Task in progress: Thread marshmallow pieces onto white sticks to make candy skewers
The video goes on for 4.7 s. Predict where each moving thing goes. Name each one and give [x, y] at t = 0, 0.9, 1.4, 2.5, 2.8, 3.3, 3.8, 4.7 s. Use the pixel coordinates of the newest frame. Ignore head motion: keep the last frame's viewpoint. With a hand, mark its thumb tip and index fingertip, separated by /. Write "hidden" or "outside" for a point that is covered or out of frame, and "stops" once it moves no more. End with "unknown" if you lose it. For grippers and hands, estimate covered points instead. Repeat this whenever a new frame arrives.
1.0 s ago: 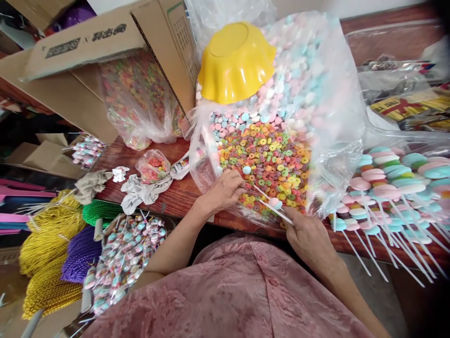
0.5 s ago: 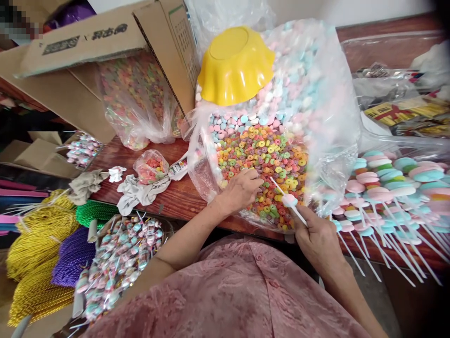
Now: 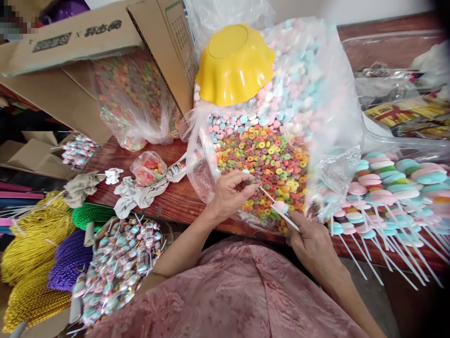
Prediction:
white stick candy skewer: [279, 206] [270, 211] [277, 198] [276, 199] [274, 202] [272, 204] [279, 207] [262, 208]
plain white stick: [287, 220] [281, 225] [294, 212] [293, 218] [292, 222] [287, 223] [299, 230] [271, 225]
pink and blue marshmallow: hidden hidden hidden hidden hidden hidden [227, 149] [238, 185]
left hand: [256, 184]/[255, 183] [257, 205]/[252, 200] [248, 179]/[251, 181] [221, 135]/[223, 136] [220, 131]/[224, 135] [219, 139]/[222, 139] [229, 149]/[229, 149] [239, 189]/[235, 178]
right hand: [295, 225]/[280, 217] [284, 227]/[267, 213] [281, 215]/[274, 216] [283, 212]/[273, 204] [284, 215]/[273, 204] [282, 215]/[272, 205] [287, 220]/[277, 213] [282, 227]/[265, 216]

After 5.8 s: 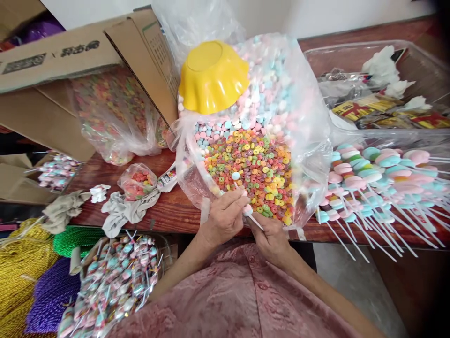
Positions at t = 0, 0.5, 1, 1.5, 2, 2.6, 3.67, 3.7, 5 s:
white stick candy skewer: [247, 210] [261, 198] [287, 181] [275, 185] [257, 186] [265, 196] [256, 203] [256, 202] [267, 191]
plain white stick: [257, 223] [280, 210] [311, 198] [294, 200] [272, 202] [282, 210] [266, 214] [266, 214] [294, 204]
pink and blue marshmallow: [243, 194] [259, 192] [284, 173] [269, 178] [250, 181] [258, 190] [249, 198] [249, 197] [262, 184]
left hand: [240, 205]/[252, 199] [253, 205]/[272, 193] [252, 154]/[253, 154] [245, 154]/[246, 151] [243, 167]/[243, 169] [225, 186]/[226, 184] [230, 189]/[236, 192] [229, 188]/[234, 190] [234, 191]/[233, 185]
right hand: [253, 220]/[245, 227] [265, 210]/[258, 216] [286, 196]/[282, 206] [282, 201]/[277, 206] [273, 203]/[261, 203] [277, 209]/[271, 215] [276, 219]/[263, 217] [276, 219]/[263, 217] [272, 205]/[269, 217]

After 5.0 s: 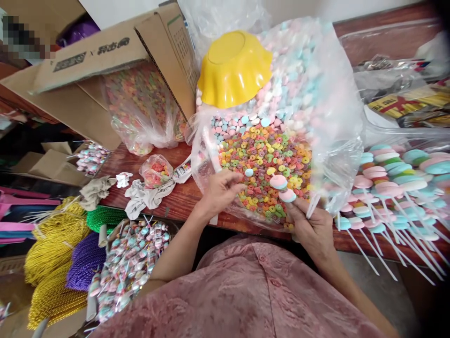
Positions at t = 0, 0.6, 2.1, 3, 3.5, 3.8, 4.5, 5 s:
white stick candy skewer: [283, 190] [269, 198] [295, 187] [300, 188] [268, 197] [267, 198] [258, 199] [259, 199]
plain white stick: [313, 206] [284, 216] [325, 207] [331, 212] [288, 213] [283, 216] [267, 214] [268, 219]
pink and blue marshmallow: [278, 182] [263, 192] [291, 181] [295, 182] [263, 191] [261, 193] [254, 194] [254, 193]
white and blue marshmallow: hidden hidden hidden [271, 129] [246, 174] [246, 179] stops
left hand: [248, 186]/[247, 180] [259, 187]/[252, 181] [252, 122]/[254, 127] [274, 131]/[277, 123] [248, 179]/[243, 171] [250, 186]/[243, 176] [241, 187]/[247, 186] [244, 192]/[248, 185]
right hand: [287, 204]/[283, 216] [289, 216]/[272, 210] [299, 203]/[291, 195] [302, 205]/[293, 201] [280, 213]/[279, 224] [278, 213]/[270, 220] [275, 216]/[259, 214] [274, 220]/[258, 214]

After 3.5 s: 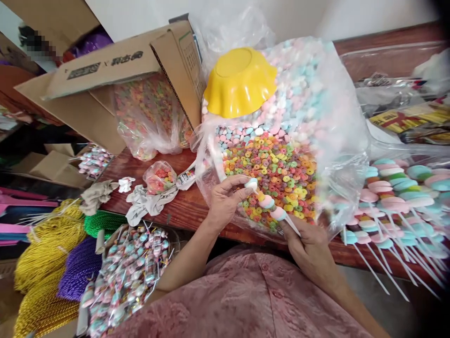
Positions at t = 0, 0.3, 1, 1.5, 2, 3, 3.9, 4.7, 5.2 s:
white stick candy skewer: [272, 208] [271, 210] [262, 210] [263, 210] [261, 210] [427, 190] hidden hidden hidden
white stick candy skewer: hidden hidden hidden hidden hidden hidden [306, 205] [296, 217] [295, 218]
plain white stick: [292, 225] [288, 228] [270, 226] [272, 231] [265, 229] hidden [321, 221] [314, 230] [314, 231]
pink and blue marshmallow: [266, 202] [265, 204] [257, 204] [258, 203] [258, 206] hidden hidden hidden hidden
white and blue marshmallow: [251, 185] [250, 190] [249, 190] [250, 189] [250, 200] hidden hidden hidden hidden
left hand: [253, 190]/[248, 182] [255, 197]/[248, 187] [246, 198]/[252, 197] [249, 203]/[253, 197] [250, 200]/[258, 192] [248, 190]/[249, 186] [237, 182]/[240, 185] [255, 151]/[257, 146] [257, 134]/[258, 139]
right hand: [284, 225]/[283, 237] [283, 226]/[274, 232] [279, 229]/[263, 226] [278, 232]/[262, 226] [281, 233]/[265, 222] outside [297, 217]/[293, 207] [290, 225]/[283, 215] [291, 227]/[282, 216]

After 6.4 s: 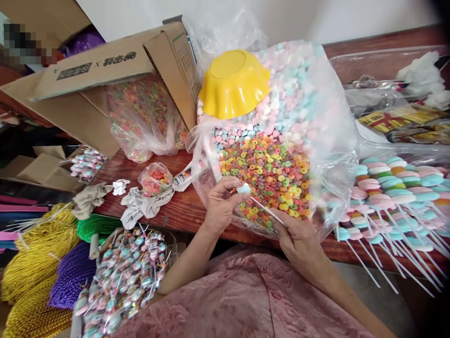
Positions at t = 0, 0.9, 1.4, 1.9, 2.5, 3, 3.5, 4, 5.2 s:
white stick candy skewer: [266, 209] [257, 210] [260, 209] [293, 194] [262, 203] [264, 206] [268, 204] [285, 195] [284, 186]
plain white stick: [276, 217] [266, 220] [269, 216] [310, 202] [274, 213] [275, 215] [284, 212] [303, 206] [303, 190]
white and blue marshmallow: [244, 190] [240, 190] [254, 199] [294, 195] [263, 204] [263, 206] [271, 206] [286, 198] [284, 188]
left hand: [252, 196]/[241, 188] [245, 193]/[237, 182] [259, 211]/[265, 200] [234, 191]/[236, 188] [245, 183]/[244, 182] [254, 195]/[255, 188] [271, 200]/[258, 177] [218, 145]/[222, 145] [274, 198]/[283, 200]
right hand: [276, 221]/[261, 211] [262, 220]/[248, 208] [263, 219]/[252, 221] [291, 207]/[291, 220] [268, 214]/[267, 223] [267, 214]/[262, 223] [271, 213]/[265, 218] [286, 209]/[280, 203] [277, 196]/[283, 212]

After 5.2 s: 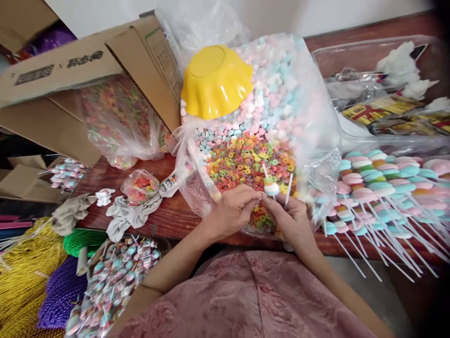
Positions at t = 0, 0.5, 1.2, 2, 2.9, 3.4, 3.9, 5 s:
white stick candy skewer: [271, 187] [264, 193] [259, 210] [254, 210] [253, 212] [246, 211] [251, 205] [255, 208]
plain white stick: [289, 190] [281, 199] [273, 221] [267, 223] [259, 224] [250, 226] [255, 218] [270, 215]
white and blue marshmallow: [271, 189] [266, 196] [260, 212] [256, 211] [255, 213] [247, 213] [253, 206] [258, 212]
pink marshmallow: hidden [255, 200] [236, 195] [230, 190] [237, 195] [234, 192] [236, 189] [250, 202]
left hand: [261, 200]/[270, 202] [262, 207]/[260, 196] [242, 203]/[238, 193] [232, 191]/[227, 182] [236, 203]/[243, 197] [232, 202]/[240, 195] [238, 194]/[239, 182] [255, 207]/[259, 198]
right hand: [264, 198]/[271, 213] [262, 207]/[260, 214] [269, 222]/[258, 222] [268, 224]/[256, 218] [270, 227]/[256, 223] [265, 226]/[247, 223] [272, 220]/[253, 217] [259, 220]/[259, 228]

